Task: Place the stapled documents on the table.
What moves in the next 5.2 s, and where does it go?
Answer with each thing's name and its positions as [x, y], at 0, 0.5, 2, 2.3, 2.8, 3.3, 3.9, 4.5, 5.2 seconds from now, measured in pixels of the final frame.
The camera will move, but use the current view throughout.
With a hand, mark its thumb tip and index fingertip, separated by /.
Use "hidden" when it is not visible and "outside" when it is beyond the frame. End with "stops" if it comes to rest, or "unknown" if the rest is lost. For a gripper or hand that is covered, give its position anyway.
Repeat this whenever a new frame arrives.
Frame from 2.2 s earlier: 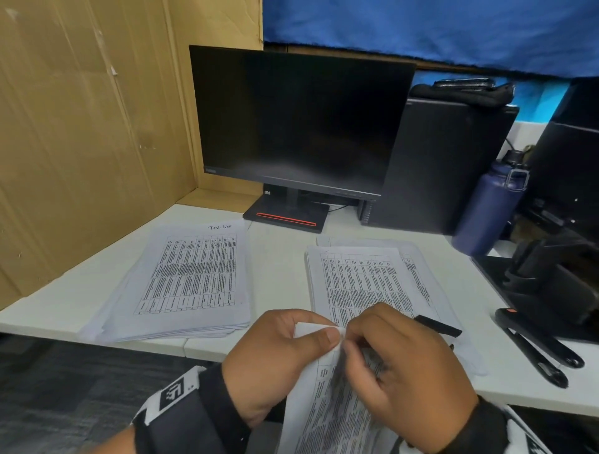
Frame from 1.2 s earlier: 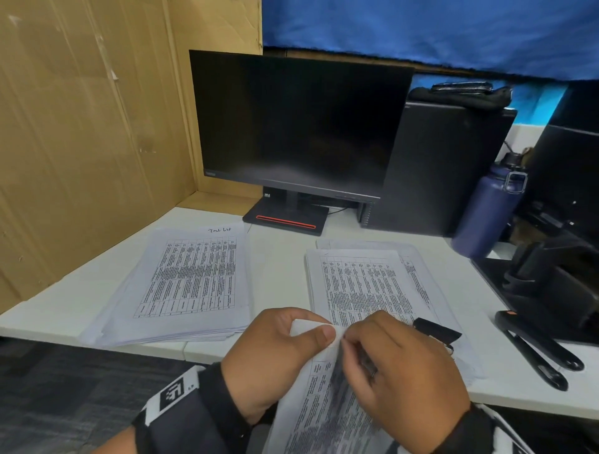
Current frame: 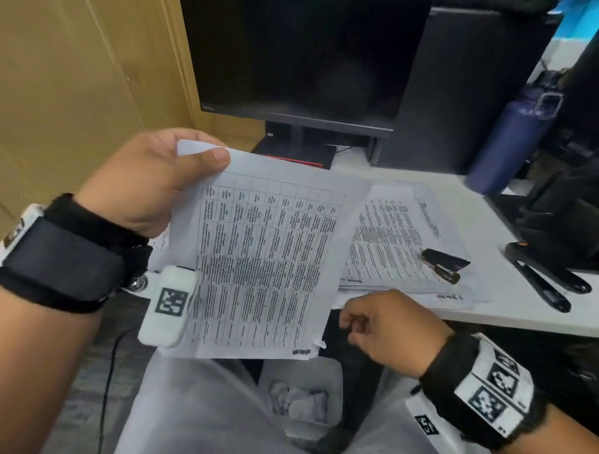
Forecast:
printed document packet: [262, 257] [317, 292] [348, 305] [349, 304] [356, 339] [344, 333] [333, 340] [341, 348] [338, 351]
left hand: [227, 156]/[227, 157] [289, 196]/[291, 196] [353, 239]/[352, 239] [343, 253]/[353, 256] [352, 292]/[365, 296] [355, 288]/[361, 290] [356, 291]/[346, 289] [360, 305]/[351, 299] [355, 308]/[352, 302]
right hand: [352, 335]/[343, 331] [381, 239]/[410, 211] [396, 261]/[392, 272] [374, 275]/[372, 277] [375, 312]/[368, 306] [359, 301]/[360, 304] [360, 304]/[360, 304] [354, 311]/[359, 314] [356, 309]/[361, 315]

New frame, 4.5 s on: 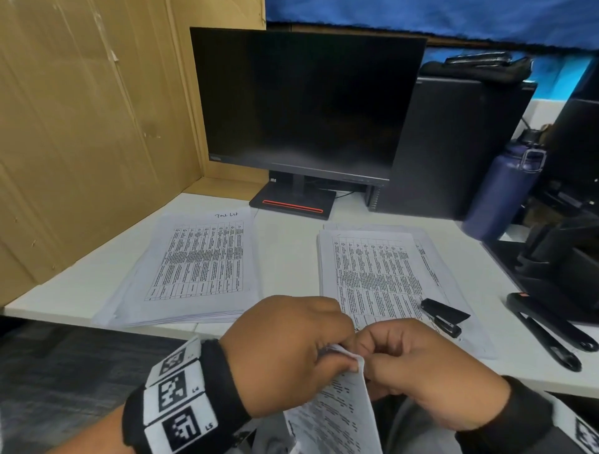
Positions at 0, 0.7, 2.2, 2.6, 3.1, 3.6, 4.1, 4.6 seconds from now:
printed document packet: [337, 417] [334, 419] [328, 385] [313, 385] [280, 309] [307, 323] [370, 267] [351, 248]
left hand: [356, 368]/[347, 360] [352, 370]/[349, 363] [332, 348]/[335, 336] [304, 309]/[303, 311] [232, 225]/[229, 222] [252, 233]/[249, 227] [290, 275]/[305, 271] [297, 266]/[304, 239]
right hand: [350, 374]/[356, 377] [353, 371]/[358, 379] [381, 347]/[378, 348] [369, 348]/[367, 353] [348, 403]/[329, 391] [363, 323]/[389, 305] [427, 268]/[418, 261] [398, 264]/[411, 236]

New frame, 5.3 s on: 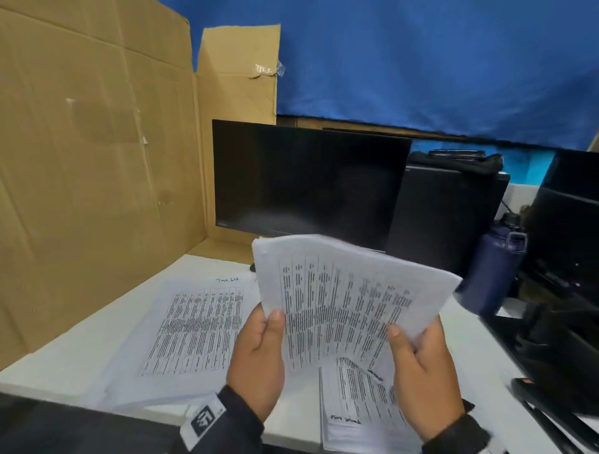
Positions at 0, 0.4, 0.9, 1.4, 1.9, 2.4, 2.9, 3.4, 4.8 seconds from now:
printed document packet: [339, 314] [341, 317] [337, 321] [332, 317] [336, 319] [357, 375] [336, 395] [352, 422] outside
black stapler: [557, 414] [557, 414] [557, 414] [557, 414] [557, 414] [557, 414] [551, 390] [544, 364] [520, 387]
left hand: [277, 307]/[295, 300] [284, 314]/[290, 301] [285, 323]/[289, 317] [282, 314]/[286, 308] [279, 305]/[289, 308] [291, 318]/[288, 318] [271, 325]/[284, 345] [295, 344]/[297, 370] [386, 415]/[376, 427]
right hand: [390, 327]/[393, 307] [396, 333]/[397, 311] [384, 328]/[385, 311] [373, 328]/[376, 309] [373, 330]/[372, 312] [384, 396]/[386, 378] [479, 362]/[493, 364] [534, 360]/[529, 374] [503, 351]/[455, 370]

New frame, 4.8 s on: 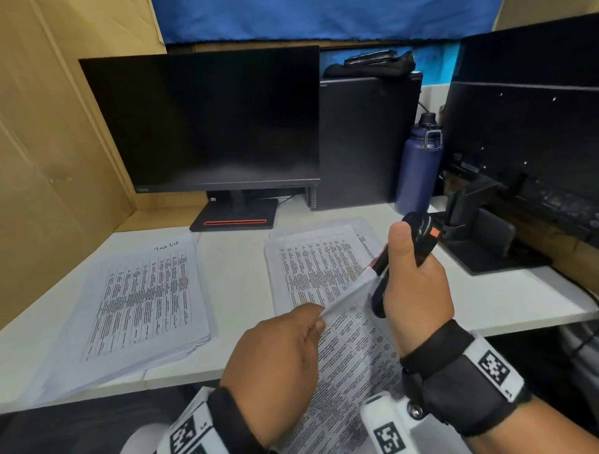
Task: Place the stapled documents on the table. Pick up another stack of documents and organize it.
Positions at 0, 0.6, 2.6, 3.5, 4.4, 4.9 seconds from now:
printed document packet: [348, 374] [312, 339] [367, 283] stops
"Task List" document packet: [139, 301] [139, 301] hidden [235, 273] [269, 288] [299, 328]
black stapler: [412, 253] [434, 260] hidden [435, 261] stops
left hand: [321, 317]/[316, 330] [259, 279]/[266, 296] unknown
right hand: [405, 229]/[376, 262] [414, 260]/[423, 257] unknown

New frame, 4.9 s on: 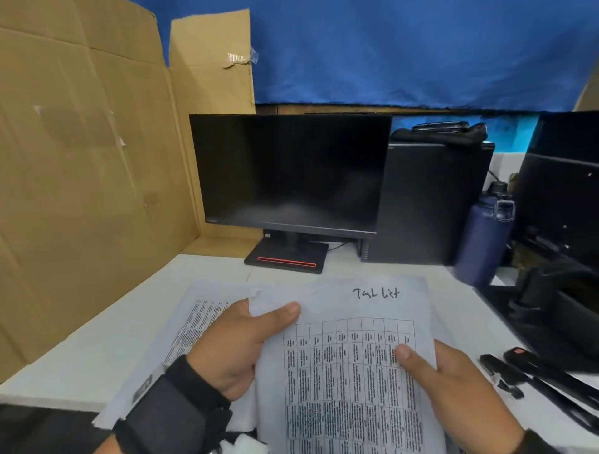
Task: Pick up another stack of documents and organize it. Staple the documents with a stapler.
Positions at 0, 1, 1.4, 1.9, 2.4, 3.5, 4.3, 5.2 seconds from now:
"Task List" document packet: [346, 393] [326, 418] [311, 421] [322, 427] [326, 426] outside outside outside
black stapler: [554, 384] [521, 324] [511, 342] hidden hidden [549, 402] stops
small black staple remover: [503, 374] [503, 374] [503, 374] [492, 368] [459, 317] [354, 407] [359, 401] [361, 384]
left hand: [301, 310]/[303, 305] [276, 340]/[287, 336] [271, 338]/[283, 337] [278, 345]/[287, 340] [277, 329]/[292, 336] [323, 357]/[338, 360] [334, 367]/[340, 359] [337, 373]/[346, 361]
right hand: [396, 342]/[382, 340] [499, 305]/[502, 314] [499, 323]/[509, 348] [480, 357]/[493, 355] [462, 323]/[460, 295] [340, 409]/[344, 378] [348, 409]/[345, 385] [365, 383]/[360, 357]

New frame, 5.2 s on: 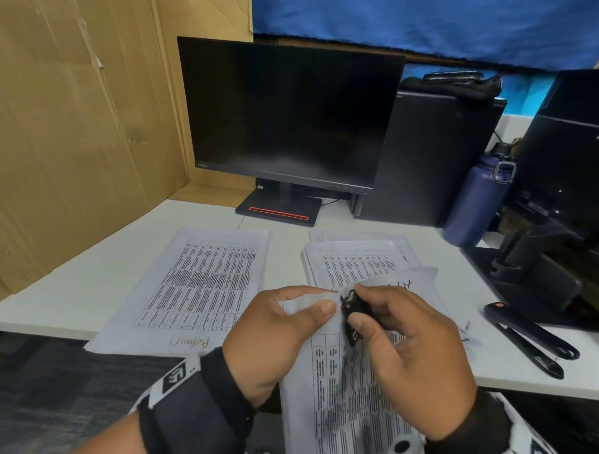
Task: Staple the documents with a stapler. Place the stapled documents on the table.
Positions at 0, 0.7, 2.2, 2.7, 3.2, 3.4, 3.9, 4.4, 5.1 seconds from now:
"Task List" document packet: [337, 384] [329, 390] [320, 369] [327, 375] [342, 390] [348, 398] [331, 388] [331, 382] [325, 384]
small black staple remover: [355, 315] [360, 324] hidden [488, 337] stops
left hand: [330, 309]/[338, 300] [334, 304]/[335, 302] [284, 285]/[293, 283] [317, 295]/[325, 290] [345, 326]/[348, 319] [334, 325]/[344, 320] [321, 305]/[334, 307] [317, 302]/[331, 301] [315, 299]/[329, 293]
right hand: [357, 318]/[353, 295] [345, 327]/[347, 298] [477, 308]/[482, 309] [333, 302]/[333, 315] [345, 331]/[345, 336] [343, 336]/[344, 343] [343, 312]/[349, 319] [343, 311]/[348, 315] [331, 303]/[338, 308]

